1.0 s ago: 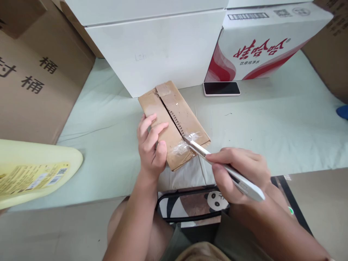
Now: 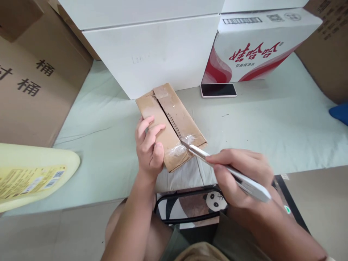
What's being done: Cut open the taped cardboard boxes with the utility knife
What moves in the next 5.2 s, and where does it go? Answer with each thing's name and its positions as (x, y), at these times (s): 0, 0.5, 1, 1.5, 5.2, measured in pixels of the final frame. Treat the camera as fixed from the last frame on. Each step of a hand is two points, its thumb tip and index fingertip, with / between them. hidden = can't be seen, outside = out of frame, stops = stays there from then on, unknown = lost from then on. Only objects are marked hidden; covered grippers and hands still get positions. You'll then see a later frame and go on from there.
white utility knife: (226, 169) (233, 172) (226, 169) (221, 175) (222, 116)
small taped cardboard box: (171, 127) (173, 128) (173, 127) (173, 126) (195, 178)
left hand: (159, 144)/(164, 128) (159, 144)/(165, 128) (159, 142)/(165, 127) (189, 169)/(171, 124) unknown
right hand: (218, 163)/(210, 169) (220, 162)/(211, 169) (219, 162)/(210, 170) (217, 174)/(204, 172) (247, 131)/(228, 119)

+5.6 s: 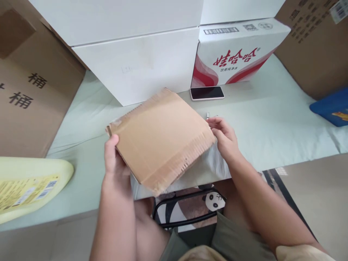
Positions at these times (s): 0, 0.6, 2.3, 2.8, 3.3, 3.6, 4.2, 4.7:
small taped cardboard box: (162, 141) (164, 139) (187, 145) (240, 96) (275, 63) stops
small taped cardboard box: hidden hidden hidden hidden hidden hidden outside (14, 35)
left hand: (113, 130)/(128, 127) (118, 130)/(130, 127) (114, 144)/(132, 126) (128, 142)/(146, 137) (140, 135)/(157, 134) (134, 139)/(154, 135) (56, 155)/(91, 140) (56, 151)/(82, 138)
right hand: (209, 129)/(207, 122) (204, 131)/(206, 122) (235, 133)/(233, 133) unknown

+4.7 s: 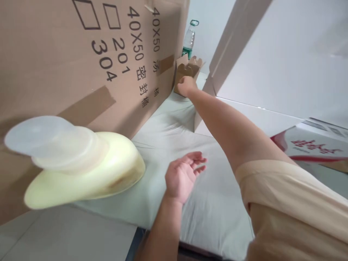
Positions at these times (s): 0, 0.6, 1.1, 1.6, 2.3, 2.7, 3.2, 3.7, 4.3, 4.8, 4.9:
small taped cardboard box: (188, 74) (176, 93) hidden outside outside outside outside outside outside outside outside
left hand: (182, 159)/(199, 157) (185, 159)/(187, 153) (207, 178)/(209, 161) (263, 220)/(243, 193) (260, 199)/(250, 192) (246, 190)/(246, 182) unknown
right hand: (180, 88)/(178, 87) (176, 97)/(175, 97) (330, 221)/(319, 222) (341, 241)/(313, 214) (334, 236)/(312, 217) (341, 241)/(311, 215) (300, 239)/(270, 200) (324, 251)/(316, 218) (316, 244)/(301, 224) outside/(306, 239) (331, 254)/(305, 238)

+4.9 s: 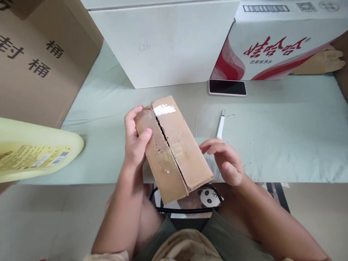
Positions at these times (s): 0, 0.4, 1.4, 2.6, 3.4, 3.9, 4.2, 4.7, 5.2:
white utility knife: (221, 125) (221, 127) (185, 148) (180, 149) (190, 160) (232, 105) (212, 119) (208, 115) (205, 109)
small taped cardboard box: (174, 149) (175, 149) (181, 150) (180, 149) (177, 153) (176, 138) (176, 130) (175, 117) (159, 121)
left hand: (152, 132)/(142, 110) (152, 131)/(145, 116) (155, 130)/(155, 118) (156, 133)/(156, 122) (146, 128)/(146, 116) unknown
right hand: (219, 162)/(206, 156) (214, 138)/(214, 133) (188, 160)/(181, 159) (186, 156)/(176, 156) (195, 174)/(187, 171) (226, 123)/(221, 121) (207, 131)/(205, 123) (220, 124)/(210, 112) (198, 141)/(199, 116)

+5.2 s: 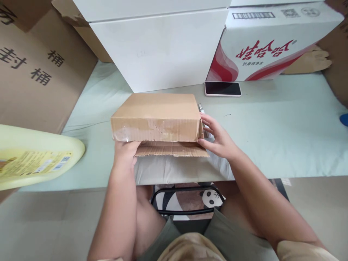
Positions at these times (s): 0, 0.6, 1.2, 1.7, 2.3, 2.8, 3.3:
small taped cardboard box: (159, 123) (174, 119) (177, 120) (180, 115) (189, 117) (181, 129) (167, 132)
left hand: (147, 132)/(132, 125) (159, 144)/(141, 118) (163, 142)/(145, 119) (155, 140)/(136, 116) (141, 128)/(136, 115) (137, 128)/(139, 123) (109, 122)/(133, 116)
right hand: (197, 141)/(196, 116) (201, 123)/(203, 105) (202, 125)/(209, 105) (211, 121)/(211, 107) (218, 118)/(217, 109) (214, 121)/(215, 112) (211, 126)/(210, 110)

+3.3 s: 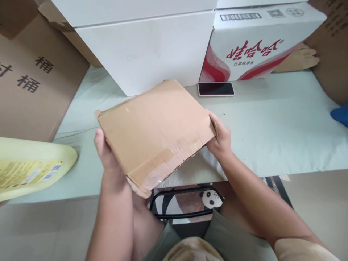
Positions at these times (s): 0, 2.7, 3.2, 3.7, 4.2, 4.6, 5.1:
small taped cardboard box: (157, 136) outside (301, 57) stops
small taped cardboard box: (80, 39) (80, 39) (80, 39) (80, 39) (69, 30) (84, 33) (78, 81)
left hand: (97, 128)/(125, 121) (148, 127)/(149, 129) (139, 126)/(143, 128) (96, 126)/(112, 128) (87, 128)/(99, 133) (93, 126)/(100, 130) (72, 133)/(65, 134)
right hand: (205, 127)/(203, 111) (319, 67)/(317, 71) (260, 99)/(255, 100) (165, 96)/(160, 97) (69, 57)/(64, 55) (83, 59)/(79, 51) (109, 108)/(100, 99)

